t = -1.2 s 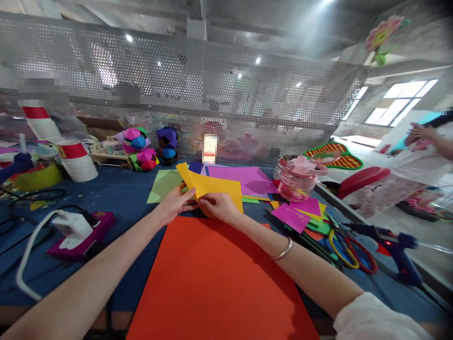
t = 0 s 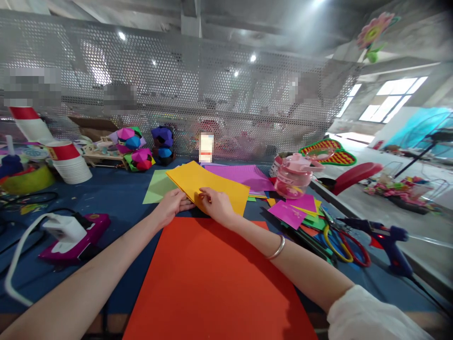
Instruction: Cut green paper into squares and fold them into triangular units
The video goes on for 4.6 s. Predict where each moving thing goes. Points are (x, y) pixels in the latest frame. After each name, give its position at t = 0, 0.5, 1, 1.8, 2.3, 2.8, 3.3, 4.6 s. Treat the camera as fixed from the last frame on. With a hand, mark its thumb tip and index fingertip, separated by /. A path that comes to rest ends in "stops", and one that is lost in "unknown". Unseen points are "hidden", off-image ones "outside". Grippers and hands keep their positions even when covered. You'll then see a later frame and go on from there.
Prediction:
golden-orange paper sheet: (209, 184) (210, 180) (207, 181) (210, 161) (231, 160) (233, 158) (244, 142) (218, 179)
yellow paper sheet: (174, 178) (175, 179) (174, 181) (201, 194) (202, 195) (201, 196) hidden hidden
left hand: (192, 189)/(194, 191) (195, 192)/(196, 194) (196, 194)/(196, 195) (177, 181)/(177, 183) stops
right hand: (201, 197)/(200, 191) (191, 202)/(197, 185) (197, 195)/(195, 187) (233, 175)/(220, 170) (255, 161)/(242, 155) (260, 160)/(247, 152) (273, 149)/(263, 144) (246, 198)/(222, 182)

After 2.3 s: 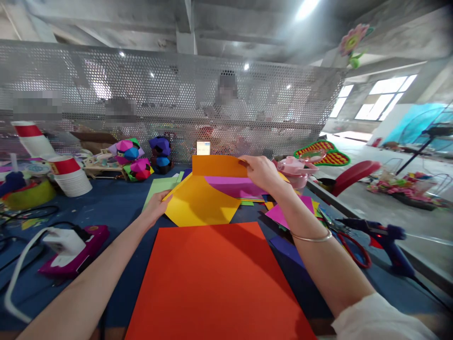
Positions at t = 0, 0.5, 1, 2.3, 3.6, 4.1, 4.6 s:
golden-orange paper sheet: (226, 166) (229, 165) (238, 148) (213, 186) (213, 276) stops
yellow paper sheet: (200, 202) (199, 203) hidden hidden (216, 176) (224, 180) (195, 170)
magenta paper sheet: (235, 186) (235, 186) (235, 186) (235, 186) (235, 186) (235, 186) (207, 173)
right hand: (249, 167)/(236, 161) (254, 165)/(241, 158) (265, 154)/(256, 149) (239, 204)/(216, 189) (227, 188)/(227, 180) (211, 200)/(210, 192) (216, 172)/(215, 173)

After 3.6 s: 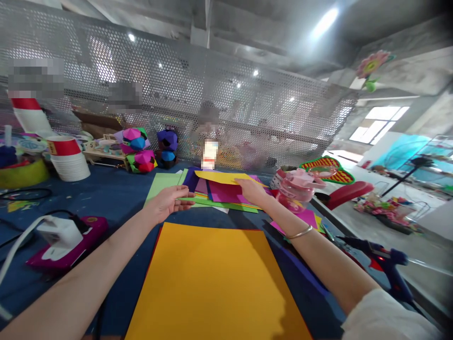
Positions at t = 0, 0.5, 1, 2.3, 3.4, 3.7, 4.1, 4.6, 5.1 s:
yellow paper sheet: (223, 178) (231, 183) (203, 169) (231, 183) (231, 183) (231, 183) (242, 183) (236, 184) (234, 187)
magenta paper sheet: (228, 192) (228, 192) (220, 175) (211, 196) (222, 279) stops
dark blue paper sheet: (193, 179) (193, 179) (193, 179) hidden (189, 180) (189, 178) (202, 176) (194, 174) (188, 180)
left hand: (192, 191)/(188, 188) (191, 194)/(187, 191) (187, 194)/(187, 191) (160, 172)/(160, 174) (185, 199)/(184, 194) (184, 200)/(183, 194) (184, 199)/(183, 194) (185, 198)/(183, 194) (187, 187)/(189, 190)
right hand: (233, 191)/(232, 183) (216, 202)/(214, 194) (226, 174)/(224, 175) (252, 225)/(225, 201) (187, 194)/(187, 186) (190, 192)/(191, 185) (200, 183)/(200, 176) (195, 191)/(196, 184) (194, 203)/(195, 195)

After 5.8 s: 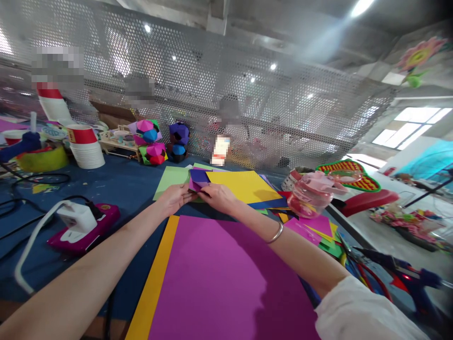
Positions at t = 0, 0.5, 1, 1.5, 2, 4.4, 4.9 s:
bright green paper sheet: hidden (197, 196) (200, 192) (201, 196) (208, 198) (243, 215) (222, 262)
left hand: (193, 180)/(195, 182) (195, 179)/(197, 181) (190, 180)/(190, 182) (202, 183)/(203, 186) (204, 187)/(203, 187) (191, 219)/(184, 199) (190, 264)/(178, 241)
right hand: (199, 199)/(201, 194) (199, 198)/(201, 192) (211, 190)/(212, 179) (210, 200)/(212, 192) (211, 193)/(212, 187) (331, 192)/(317, 167) outside/(267, 288)

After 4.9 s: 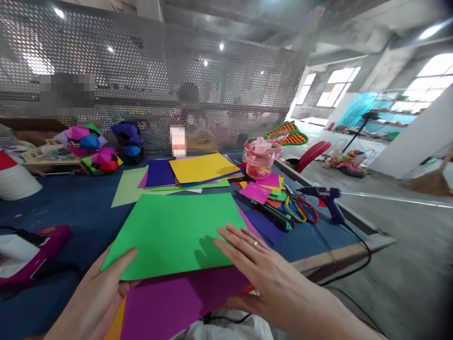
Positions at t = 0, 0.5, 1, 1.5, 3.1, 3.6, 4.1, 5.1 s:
bright green paper sheet: (180, 234) (191, 237) (193, 233) (193, 240) (191, 242) (195, 240) (195, 246) (198, 236)
left hand: (148, 246)/(141, 233) (177, 316)/(198, 289) (164, 329)/(181, 288) (161, 308)/(175, 245) unknown
right hand: (229, 297)/(217, 239) (224, 280)/(218, 238) (223, 275)/(215, 241) (232, 271)/(209, 246) (258, 251)/(244, 237) (258, 231)/(249, 231) (246, 226)/(246, 232) (243, 221)/(243, 200)

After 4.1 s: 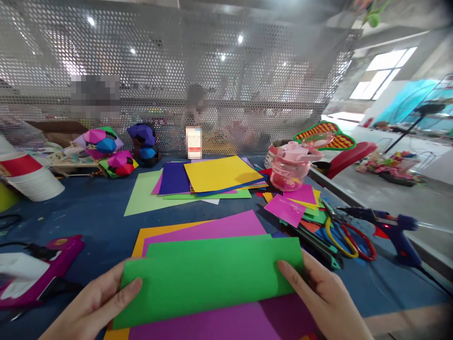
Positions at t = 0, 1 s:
bright green paper sheet: (211, 279) (216, 267)
right hand: (278, 263)/(276, 267) (273, 255)/(275, 228)

